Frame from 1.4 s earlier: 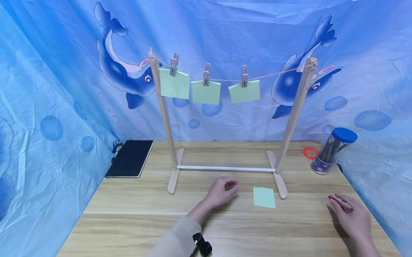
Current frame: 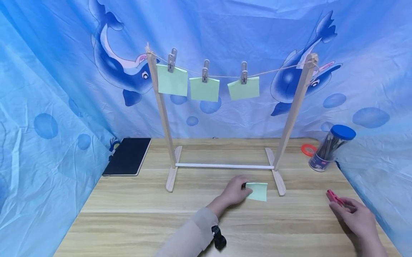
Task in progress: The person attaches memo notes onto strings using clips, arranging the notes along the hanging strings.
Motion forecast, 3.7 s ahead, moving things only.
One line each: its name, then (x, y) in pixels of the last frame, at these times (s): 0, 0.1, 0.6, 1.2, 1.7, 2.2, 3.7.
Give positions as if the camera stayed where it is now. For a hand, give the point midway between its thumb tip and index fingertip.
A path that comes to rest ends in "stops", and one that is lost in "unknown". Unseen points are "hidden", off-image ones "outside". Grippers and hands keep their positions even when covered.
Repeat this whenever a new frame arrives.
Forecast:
green memo note: (257, 191) (256, 191) (251, 178) (251, 162) (260, 149) (267, 128) (281, 95)
red clip: (337, 199) (337, 198) (331, 191) (323, 176) (319, 155) (323, 128) (298, 55)
left hand: (250, 191) (249, 191) (243, 177) (242, 163) (249, 150) (257, 138) (268, 106)
right hand: (336, 202) (337, 201) (333, 194) (326, 177) (321, 155) (328, 125) (299, 39)

